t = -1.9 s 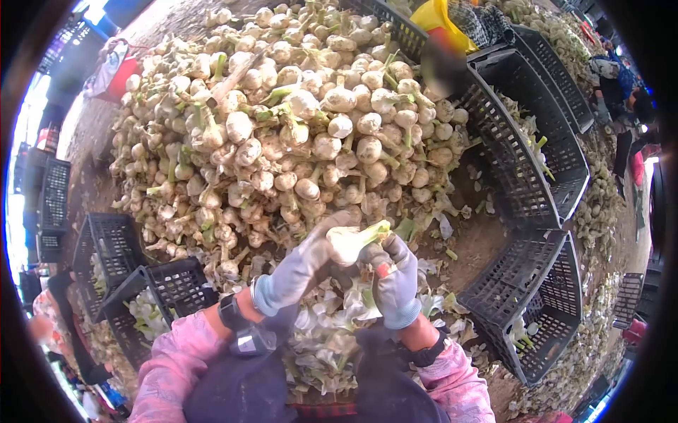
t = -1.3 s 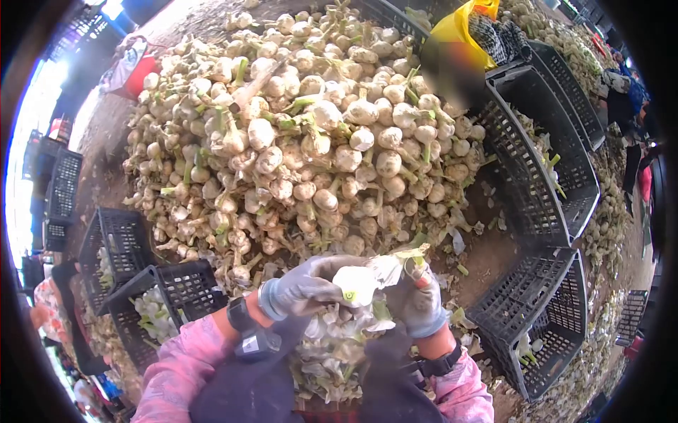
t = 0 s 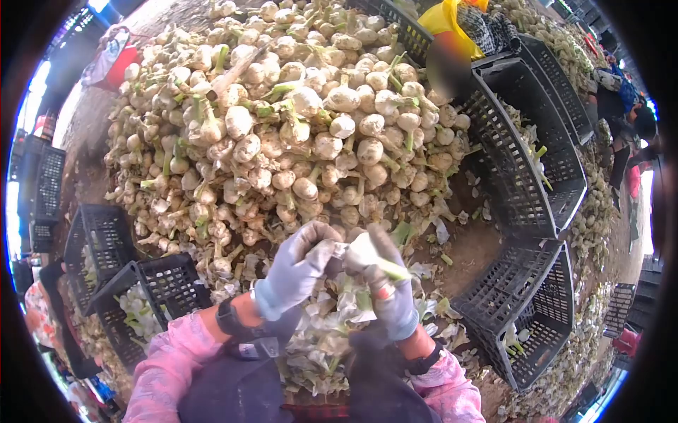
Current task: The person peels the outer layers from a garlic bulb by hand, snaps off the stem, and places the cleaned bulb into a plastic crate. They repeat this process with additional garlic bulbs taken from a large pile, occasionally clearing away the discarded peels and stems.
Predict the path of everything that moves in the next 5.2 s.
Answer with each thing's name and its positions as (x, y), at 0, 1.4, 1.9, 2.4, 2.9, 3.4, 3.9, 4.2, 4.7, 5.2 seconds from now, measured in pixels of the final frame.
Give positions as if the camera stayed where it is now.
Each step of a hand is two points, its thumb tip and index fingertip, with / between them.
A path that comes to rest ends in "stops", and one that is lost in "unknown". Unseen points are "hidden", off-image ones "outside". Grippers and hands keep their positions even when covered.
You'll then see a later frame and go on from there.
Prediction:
garlic bulb: (362, 254) (571, 336) hidden hidden hidden hidden hidden hidden hidden hidden
garlic bulb: hidden hidden (401, 225) (351, 261) (338, 261) (336, 242) (294, 244) (316, 254) (318, 254) (280, 227)
left hand: (329, 245)/(336, 244) (312, 246)/(297, 246) (349, 273)/(344, 236) (357, 281)/(362, 235) (323, 237)/(357, 247) (344, 249)/(334, 222) (288, 244)/(300, 230) (325, 258)/(319, 239) (302, 234)/(307, 229) (261, 198)/(282, 199)
right hand: (373, 269)/(376, 227) (484, 238)/(477, 216) (423, 243)/(432, 229) (374, 256)/(365, 241) (367, 261)/(373, 247) (343, 260)/(338, 237) (382, 255)/(386, 236) (345, 251)/(342, 239) (347, 255)/(356, 250) (328, 269)/(333, 244)

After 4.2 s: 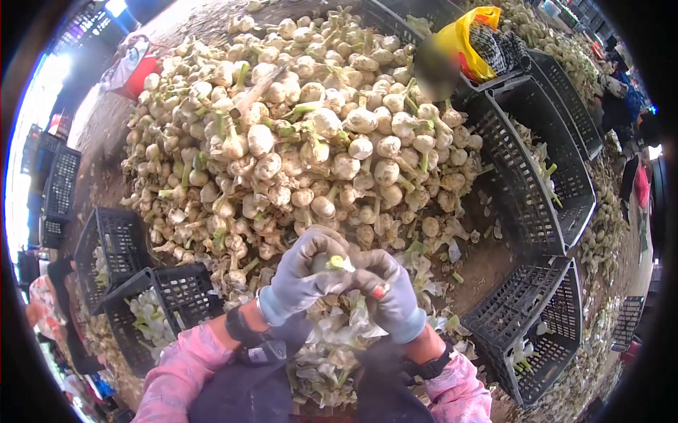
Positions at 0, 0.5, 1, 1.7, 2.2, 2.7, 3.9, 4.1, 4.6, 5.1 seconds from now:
garlic bulb: (335, 271) (336, 270) (300, 244) (308, 251) (170, 267) hidden hidden hidden hidden hidden
garlic bulb: hidden hidden hidden hidden hidden (382, 212) (330, 279) (334, 302) (332, 275) (361, 278)
left hand: (343, 275)/(338, 257) (323, 251)/(328, 247) (283, 215)/(304, 217) (293, 220)/(312, 226) (145, 250)/(163, 244) (296, 274)/(294, 216) (341, 299)/(351, 260) (335, 319)/(359, 288) (349, 286)/(351, 246) (350, 307)/(351, 285)
right hand: (362, 269)/(359, 257) (362, 272)/(372, 268) (344, 285)/(350, 261) (321, 270)/(331, 259) (349, 244)/(354, 222) (390, 223)/(387, 197) (355, 283)/(353, 267) (347, 274)/(341, 255) (356, 280)/(355, 254) (388, 251)/(370, 257)

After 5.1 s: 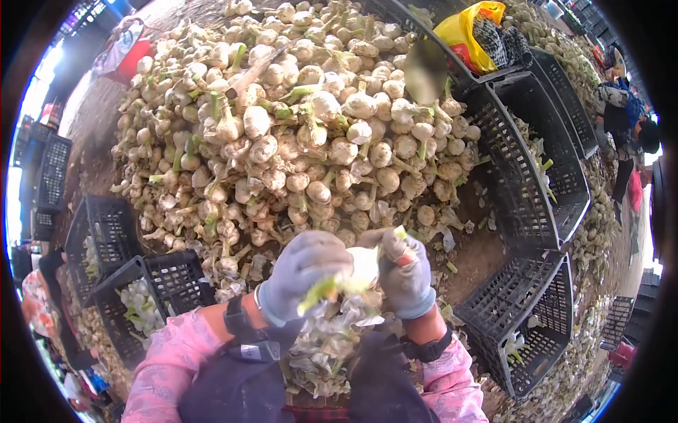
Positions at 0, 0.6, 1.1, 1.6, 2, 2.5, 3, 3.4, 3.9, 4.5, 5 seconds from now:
garlic bulb: (361, 265) (368, 255) (410, 251) (552, 354) hidden hidden hidden hidden hidden hidden hidden
garlic bulb: hidden hidden hidden hidden (382, 216) (345, 254) (338, 259) (342, 255) (349, 275) (343, 268) (357, 261)
left hand: (351, 296)/(351, 273) (350, 283)/(357, 264) (295, 262)/(293, 250) (325, 269)/(320, 259) (344, 264)/(347, 236) (355, 276)/(349, 227) (350, 279)/(346, 234) (360, 280)/(344, 219) (365, 301)/(371, 236) (349, 280)/(360, 228) (359, 281)/(357, 235)
right hand: (389, 238)/(370, 243) (375, 262)/(375, 252) (443, 237)/(426, 236) (445, 215)/(442, 199) (375, 226)/(392, 196) (359, 253)/(352, 239) (356, 267)/(356, 243) (379, 267)/(369, 235) (367, 258)/(369, 236) (363, 272)/(368, 254) (382, 251)/(378, 246)

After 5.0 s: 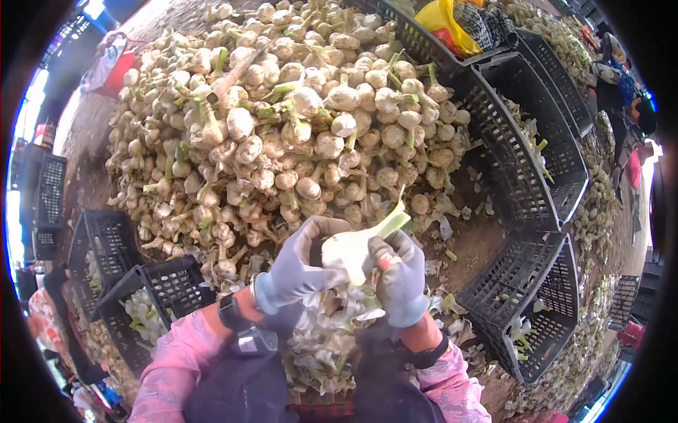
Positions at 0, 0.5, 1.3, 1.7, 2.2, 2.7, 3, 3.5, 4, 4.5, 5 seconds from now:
garlic bulb: (345, 255) (344, 255) (386, 249) (366, 249) (312, 261) hidden hidden hidden hidden hidden hidden
garlic bulb: (420, 204) (420, 204) (420, 204) (420, 204) (420, 204) (422, 207) (355, 249) (346, 260) (345, 269) (341, 259) (338, 264)
left hand: (347, 274)/(345, 228) (359, 280)/(344, 228) (322, 300)/(330, 288) (360, 282)/(343, 259) (325, 258)/(331, 237) (183, 319)/(183, 309) (359, 271)/(361, 228) (351, 287)/(350, 227) (356, 287)/(347, 223) (355, 275)/(340, 217) (342, 283)/(340, 211)
right hand: (371, 243)/(367, 238) (349, 286)/(355, 245) (414, 237)/(402, 234) (395, 243)/(382, 234) (347, 285)/(340, 250) (420, 214)/(430, 193) (353, 261)/(371, 234) (354, 266)/(350, 254) (365, 268)/(358, 252) (357, 265)/(354, 250) (385, 238)/(388, 207)

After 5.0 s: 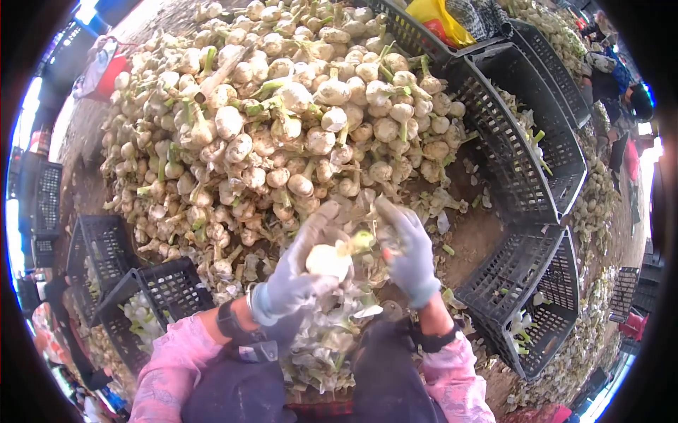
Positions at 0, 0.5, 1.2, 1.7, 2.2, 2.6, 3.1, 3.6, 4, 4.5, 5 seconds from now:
garlic bulb: (327, 263) (341, 293) (368, 260) (357, 268) (359, 267) (366, 252) (577, 335) hidden hidden hidden hidden
garlic bulb: hidden hidden hidden hidden hidden hidden hidden hidden (368, 214) (342, 253) (339, 258)
heap of garlic peels and stems: (337, 309) (337, 309) (337, 309) (337, 309) (337, 309) (337, 309) (337, 309) (333, 332) (328, 343) stops
left hand: (334, 282)/(331, 209) (347, 309)/(362, 276) (333, 277)/(336, 256) (332, 289)/(340, 279) (345, 285)/(343, 270) (324, 282)/(332, 270) (301, 255)/(297, 235) (298, 341)/(312, 333) (321, 260)/(320, 240) (355, 275)/(347, 230) (352, 278)/(347, 234)
right hand: (379, 235)/(380, 202) (347, 267)/(346, 250) (373, 275)/(376, 242) (365, 276)/(361, 254) (357, 278)/(361, 255) (392, 244)/(378, 238) (494, 240)/(477, 223) (347, 289)/(343, 281) (386, 230)/(387, 216) (358, 253)/(353, 236) (364, 253)/(350, 240)

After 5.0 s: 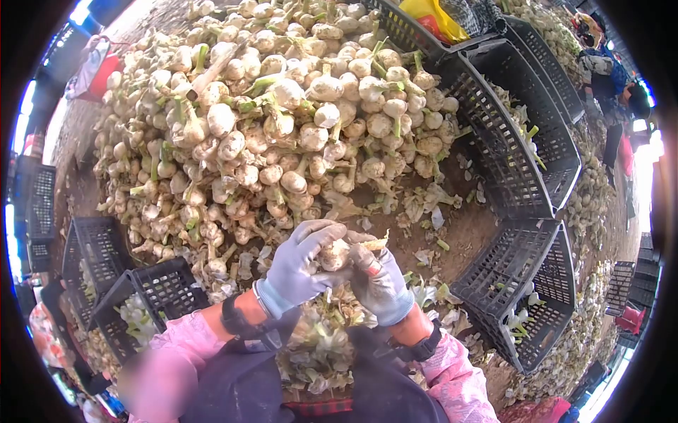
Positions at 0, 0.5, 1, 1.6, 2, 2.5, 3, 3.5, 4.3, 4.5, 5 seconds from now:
garlic bulb: (334, 255) (334, 255) (333, 254) (331, 264) (333, 253) (347, 269) (365, 269) (352, 265) (369, 262) (367, 258) (352, 257)
left hand: (347, 275)/(342, 230) (347, 273)/(341, 229) (349, 274)/(338, 228) (320, 261)/(344, 243) (348, 276)/(340, 230) (340, 297)/(354, 243) (345, 277)/(333, 270) (328, 269)/(321, 268) (294, 238)/(292, 234) (310, 246)/(307, 234) (343, 261)/(331, 241)
right hand: (359, 249)/(344, 236) (361, 252)/(341, 228) (352, 256)/(345, 234) (368, 255)/(357, 235) (353, 258)/(353, 238) (388, 263)/(375, 246) (349, 290)/(358, 242) (408, 239)/(371, 227) (411, 266)/(364, 232) (409, 255)/(368, 230) (389, 244)/(357, 239)

